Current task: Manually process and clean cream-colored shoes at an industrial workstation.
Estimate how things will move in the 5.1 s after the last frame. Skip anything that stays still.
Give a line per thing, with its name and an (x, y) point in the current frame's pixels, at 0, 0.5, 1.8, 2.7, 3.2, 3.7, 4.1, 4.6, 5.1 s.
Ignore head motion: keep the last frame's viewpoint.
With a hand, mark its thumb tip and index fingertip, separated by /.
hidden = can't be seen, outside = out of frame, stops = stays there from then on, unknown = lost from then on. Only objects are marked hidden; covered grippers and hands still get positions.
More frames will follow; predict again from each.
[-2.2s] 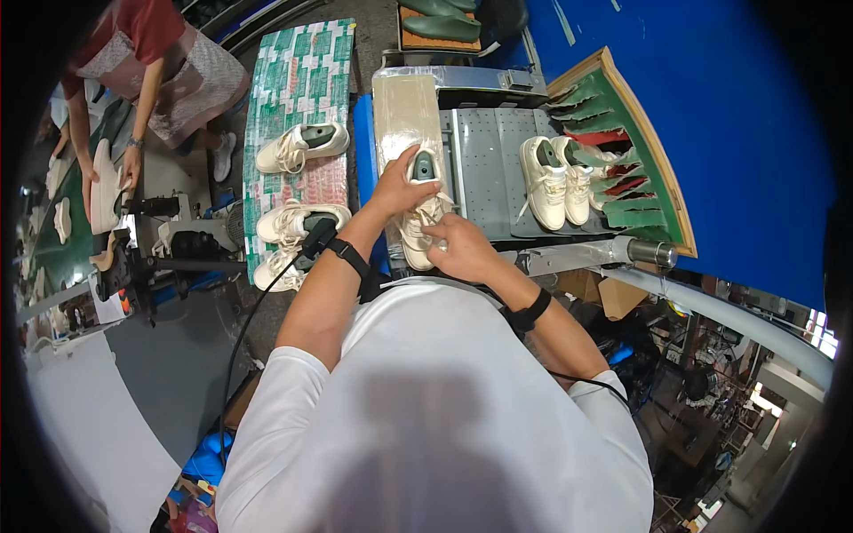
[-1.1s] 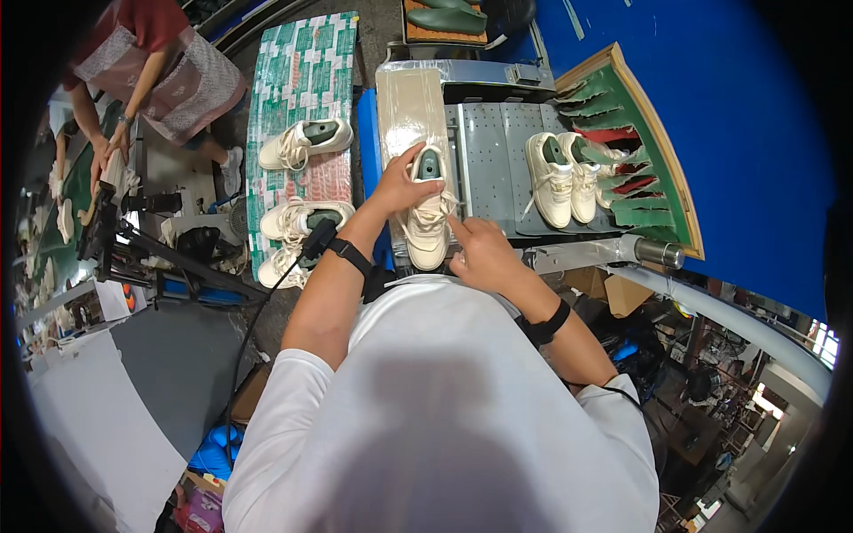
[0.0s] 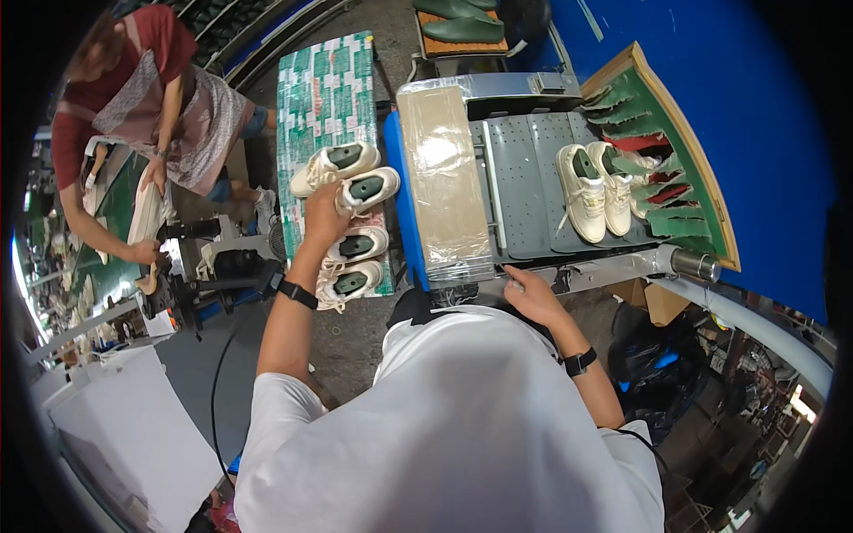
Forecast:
cream sneaker with green last: (581, 193) (578, 189) (449, 232) (452, 234) (455, 233) (452, 239) (455, 249) stops
small white-handled metal tool: (513, 280) (561, 316) (498, 235) (493, 266) (490, 285) (498, 288) (493, 274) (500, 274) (484, 285)
left hand: (346, 207)/(341, 182) (599, 198)/(550, 169) (438, 182)/(429, 153) (470, 210)/(462, 171) (473, 209)/(466, 173) (466, 217)/(454, 212) (460, 230)/(449, 221) stops
right hand: (508, 287)/(507, 269) (556, 323)/(557, 302) (463, 257)/(456, 222) (491, 278)/(487, 240) (488, 292)/(487, 254) (495, 292)/(493, 256) (494, 278)/(486, 242) (494, 286)/(480, 251) (489, 293)/(474, 256)

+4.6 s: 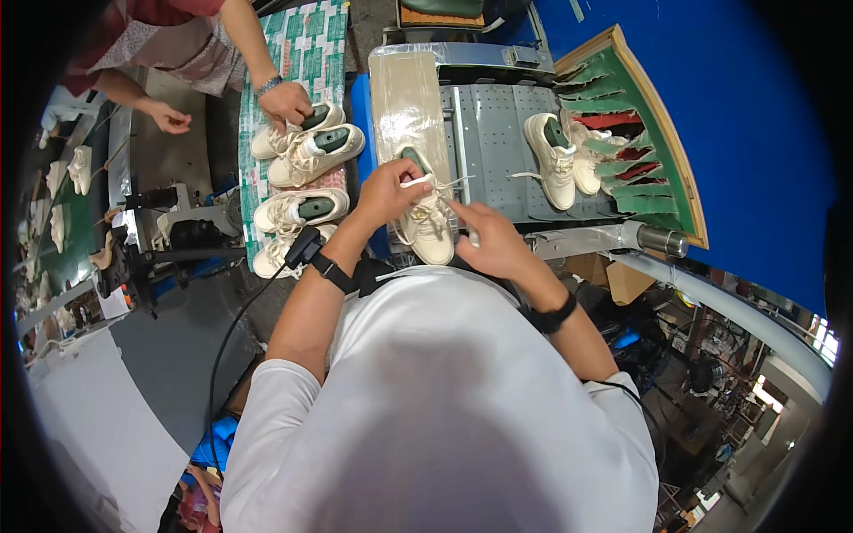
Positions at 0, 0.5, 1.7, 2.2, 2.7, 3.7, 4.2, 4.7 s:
cream sneaker with green last: (425, 209) (422, 209) (422, 206) (409, 201) (287, 126) (292, 110) stops
cream sneaker with green last: (550, 160) (550, 160) (550, 160) (550, 160) (550, 160) (610, 153) (554, 179) (472, 199)
small white-handled metal tool: (471, 235) (453, 245) (436, 232) (496, 213) (492, 249) (541, 284) (514, 248) (451, 230)
left hand: (429, 189)/(417, 185) (429, 186)/(412, 183) (427, 188)/(409, 184) (398, 166)/(387, 165) (287, 132)/(292, 119) (561, 162)/(525, 141) (463, 190)/(446, 168) (374, 163)/(375, 156)
right hand: (464, 246)/(450, 210) (458, 254)/(443, 215) (440, 244)/(425, 219) (487, 222)/(485, 189) (487, 255)/(489, 231) (536, 288)/(540, 269) (509, 255)/(506, 239) (445, 231)/(445, 190)

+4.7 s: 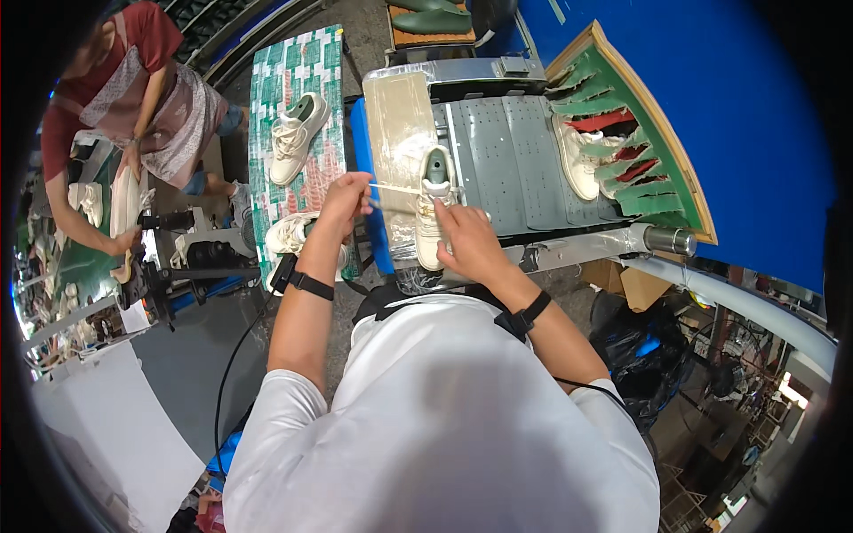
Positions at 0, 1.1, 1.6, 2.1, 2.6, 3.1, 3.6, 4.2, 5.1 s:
cream sneaker with green last: (296, 137) (296, 137) (296, 137) (296, 137) (296, 137) (296, 137) (296, 137) (310, 127) (306, 147)
cream sneaker with green last: (435, 209) (434, 208) (437, 211) (437, 211) (434, 208) (440, 208) (342, 136) (310, 181) (310, 181)
cream sneaker with green last: (577, 160) (577, 160) (577, 160) (577, 160) (577, 160) (577, 160) (577, 160) (577, 160) (546, 152)
small white-handled metal tool: (448, 244) (493, 262) (485, 273) (468, 260) (465, 235) (473, 240) (492, 248) (501, 274) (531, 294)
left hand: (375, 183)/(376, 176) (443, 182)/(439, 150) (445, 183)/(439, 152) (444, 184)/(438, 155) (440, 183)/(437, 157) (463, 209)/(420, 168) (360, 151)/(342, 113) (312, 137)/(296, 117) (560, 165)/(522, 144)
right hand: (443, 245)/(440, 205) (486, 270)/(488, 237) (478, 278)/(474, 239) (465, 265)/(460, 225) (457, 241)/(449, 222) (469, 219)/(461, 218) (494, 231)/(489, 219) (498, 254)/(493, 247) (532, 284)/(525, 277)

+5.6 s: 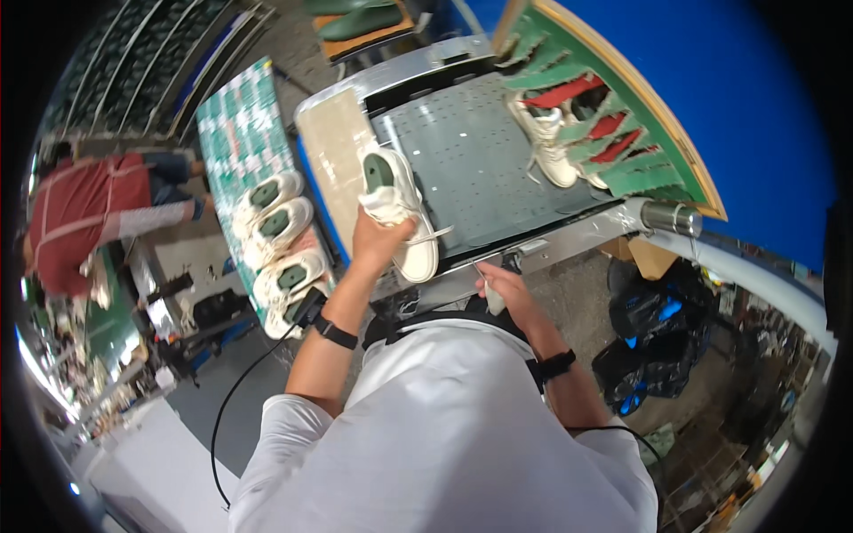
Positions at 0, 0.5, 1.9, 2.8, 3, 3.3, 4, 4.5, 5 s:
cream sneaker with green last: (397, 213) (378, 230) (381, 231) (390, 231) (387, 231) (388, 231) (370, 228) (280, 190) (259, 206)
small white-handled metal tool: (492, 294) (414, 262) (432, 272) (412, 260) (407, 257) (414, 264) (445, 272) (454, 288) (472, 303)
left hand: (412, 219)/(388, 198) (375, 230)/(374, 230) (389, 203)/(367, 164) (400, 204)/(380, 162) (397, 202)/(377, 160) (400, 206)/(382, 163) (345, 219)/(331, 197) (293, 202)/(270, 173) (354, 191)/(333, 165)
right hand: (489, 281)/(477, 268) (406, 271)/(398, 227) (427, 273)/(416, 232) (411, 272)/(394, 236) (407, 272)/(393, 242) (420, 269)/(403, 231) (438, 287)/(439, 253) (447, 297)/(451, 265) (468, 310)/(470, 286)

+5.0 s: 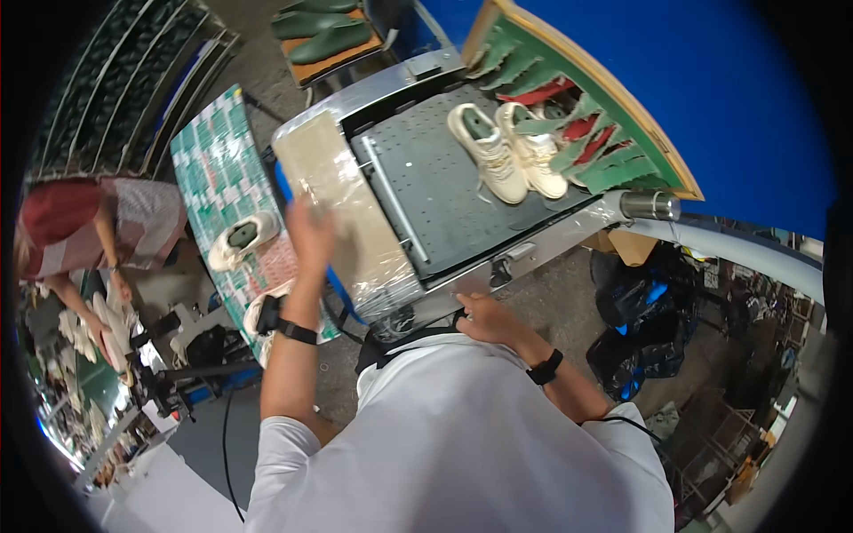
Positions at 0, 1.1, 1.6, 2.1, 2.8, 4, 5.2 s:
cream sneaker with green last: (488, 153) (375, 260) (366, 266) (371, 267) (371, 265) (376, 262) (374, 257)
small white-handled metal tool: (467, 313) (425, 293) (407, 284) (390, 275) (389, 269) (416, 287) (392, 289)
left hand: (337, 215)/(313, 191) (373, 275)/(353, 259) (368, 243)/(353, 202) (368, 238)/(360, 204) (367, 236)/(358, 202) stops
right hand: (464, 321)/(463, 297) (419, 308)/(408, 278) (401, 303)/(374, 269) (390, 298)/(373, 265) (387, 286)/(371, 256) (420, 295)/(401, 258) (395, 303)/(375, 272)

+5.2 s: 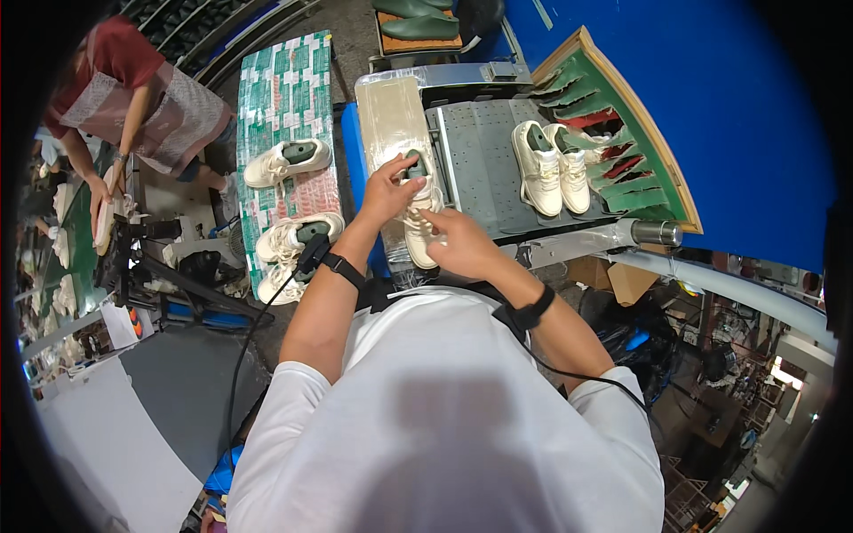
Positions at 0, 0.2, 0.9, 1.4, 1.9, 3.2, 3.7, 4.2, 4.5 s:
cream sneaker with green last: (421, 209) (413, 208) (321, 166) (283, 200) stops
cream sneaker with green last: (537, 168) (537, 168) (537, 168) (537, 168) (558, 160) (411, 208) (414, 206) stops
small white-handled metal tool: (437, 236) (467, 224) (472, 248) (481, 271) (535, 300) (418, 235) (453, 237) (498, 266) hidden
left hand: (423, 181)/(416, 157) (398, 182)/(383, 157) (339, 177)/(329, 143) (427, 180)/(407, 153) (535, 172)/(515, 158) (419, 195)/(413, 157) (427, 194)/(411, 158) (424, 187)/(410, 156) (422, 189)/(409, 160)
right hand: (437, 248)/(425, 217) (459, 233)/(454, 201) (469, 253)/(468, 236) (479, 279)/(476, 260) (532, 305)/(530, 287) (420, 250)/(396, 225) (451, 241)/(443, 202) (495, 267)/(489, 228) (464, 259)/(454, 220)

